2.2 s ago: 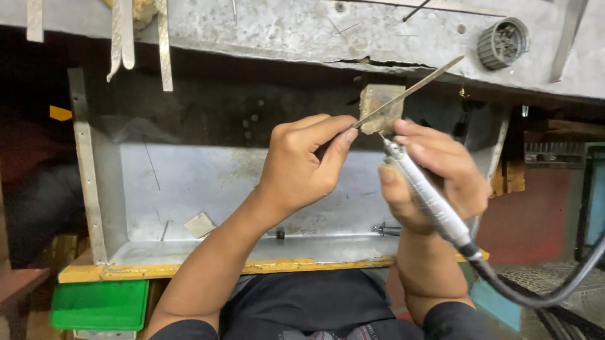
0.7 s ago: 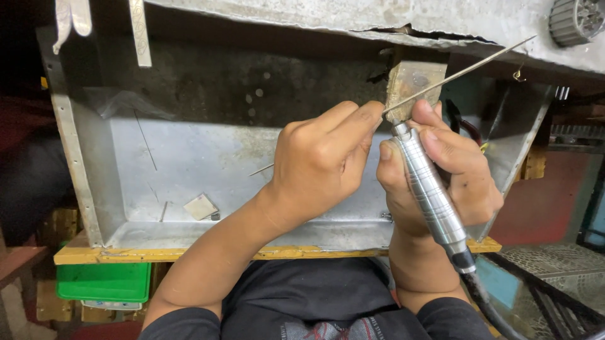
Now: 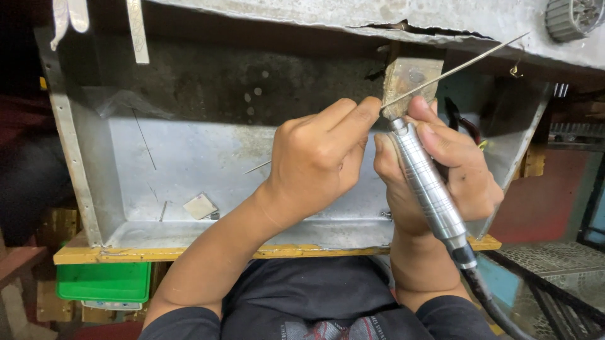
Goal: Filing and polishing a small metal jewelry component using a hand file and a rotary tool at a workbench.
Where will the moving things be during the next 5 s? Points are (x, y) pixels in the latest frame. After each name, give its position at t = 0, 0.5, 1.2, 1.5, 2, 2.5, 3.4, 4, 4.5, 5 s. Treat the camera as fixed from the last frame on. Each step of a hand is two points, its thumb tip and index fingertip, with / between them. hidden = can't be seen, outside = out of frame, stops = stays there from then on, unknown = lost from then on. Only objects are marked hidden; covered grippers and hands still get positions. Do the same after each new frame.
left hand: (348, 124)/(375, 108) (362, 115)/(375, 115) (345, 127)/(375, 111) (364, 116)/(376, 116) (348, 124)/(375, 112) (344, 126)/(376, 110) (345, 127)/(374, 111) (361, 116)/(374, 118) (344, 126)/(373, 112) (347, 126)/(375, 110)

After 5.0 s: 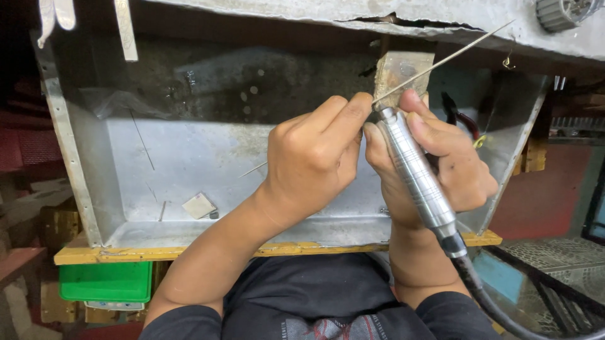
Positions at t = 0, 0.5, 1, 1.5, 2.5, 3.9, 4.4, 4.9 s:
silver rotary tool handpiece: (417, 175) (425, 177) (426, 177) (424, 176) (492, 198) (454, 165) (414, 160) (400, 156)
long thin metal strip: (377, 99) (386, 92) (385, 94) (386, 93) (373, 84) hidden hidden (447, 122)
left hand: (341, 121)/(368, 105) (363, 110)/(371, 107) (356, 110)/(367, 112) (343, 117)/(370, 107) (346, 108)/(358, 94) unknown
right hand: (370, 120)/(414, 131) (381, 119)/(417, 135) (378, 122)/(417, 133) (375, 116)/(417, 131) (467, 157)/(476, 160) (425, 135)/(427, 157) (381, 141)/(387, 151) (365, 140)/(372, 147)

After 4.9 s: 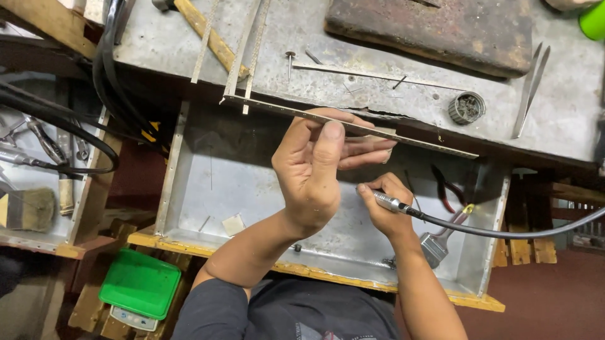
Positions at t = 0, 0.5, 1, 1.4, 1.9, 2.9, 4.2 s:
long thin metal strip: (350, 126) (346, 127) (337, 132) (335, 132) (334, 133) (348, 130) (324, 127)
left hand: (335, 128)/(352, 124) (323, 130)/(338, 116) (296, 133)/(309, 120) (294, 135)/(304, 119) (279, 131)/(292, 115) (337, 136)/(342, 124) (353, 119)/(376, 117)

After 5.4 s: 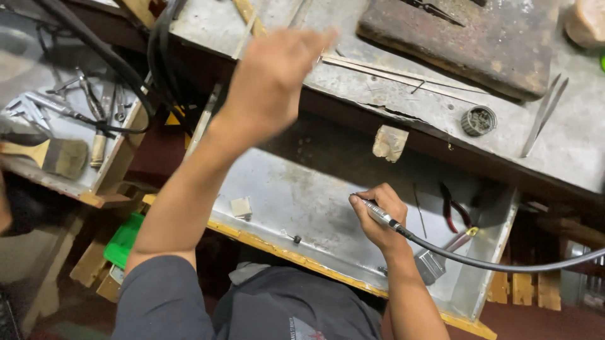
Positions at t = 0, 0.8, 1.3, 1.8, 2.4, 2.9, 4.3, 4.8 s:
long thin metal strip: (249, 26) hidden hidden hidden (315, 56) (282, 76) (268, 95) (276, 92)

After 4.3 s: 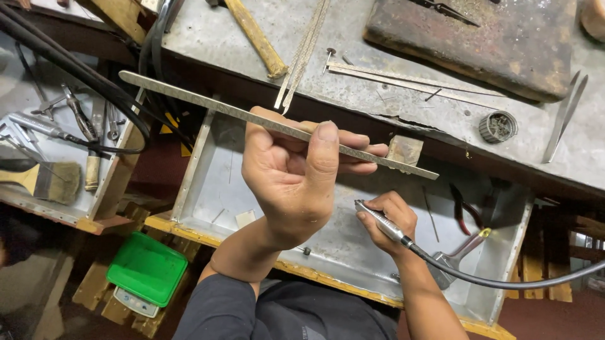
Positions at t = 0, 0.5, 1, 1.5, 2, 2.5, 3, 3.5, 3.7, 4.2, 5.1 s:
silver rotary tool handpiece: (386, 225) (386, 225) (385, 226) (388, 229) (388, 230) (385, 226) (384, 225) (388, 229) (411, 234) (424, 241) (416, 228)
long thin metal strip: (282, 127) (290, 123) (322, 126) (341, 131) (355, 124) (340, 120) (330, 117) (310, 118) (314, 138) (348, 182) (338, 185)
left hand: (330, 130)/(315, 126) (332, 124)/(317, 127) (370, 135)/(374, 140) (380, 147)/(372, 137) (394, 147)/(379, 138) (372, 132)/(360, 122) (357, 119)/(339, 116) (352, 124)/(332, 118) (354, 147)/(343, 142) (358, 186)/(354, 179) (382, 200)/(388, 195)
right hand: (359, 211)/(368, 207) (359, 212)/(367, 208) (360, 213)/(367, 208) (369, 210)/(374, 217) (371, 211)/(372, 215) (359, 212)/(367, 208) (358, 212)/(367, 207) (362, 215)/(371, 209) (386, 209)/(393, 209) (399, 208)/(404, 204) (392, 199)/(390, 202)

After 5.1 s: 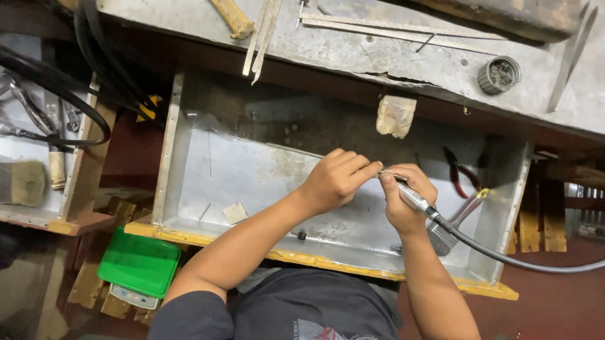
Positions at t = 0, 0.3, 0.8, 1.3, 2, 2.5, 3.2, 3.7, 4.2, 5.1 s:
silver rotary tool handpiece: (412, 196) (417, 198) (414, 198) (414, 198) (413, 196) (411, 195) (427, 205) (436, 198) (419, 163) (406, 156)
long thin metal strip: (326, 159) (329, 164) (329, 164) (327, 165) (326, 165) (327, 169) (335, 114) (312, 138) (312, 131) (311, 129)
left hand: (374, 171)/(381, 164) (376, 171)/(376, 164) (375, 171)/(386, 159) (374, 171)/(386, 160) (373, 171)/(384, 161) (371, 169)/(375, 167) (382, 91)/(385, 94) (371, 119)/(367, 123) (369, 120)/(355, 131) (362, 122)/(352, 129)
right hand: (386, 168)/(383, 172) (389, 171)/(393, 166) (386, 173)/(392, 170) (386, 171)/(390, 169) (385, 171)/(389, 168) (385, 169)/(389, 166) (419, 196)/(409, 177) (412, 181)/(429, 174) (390, 137)/(418, 129) (380, 133)/(408, 133)

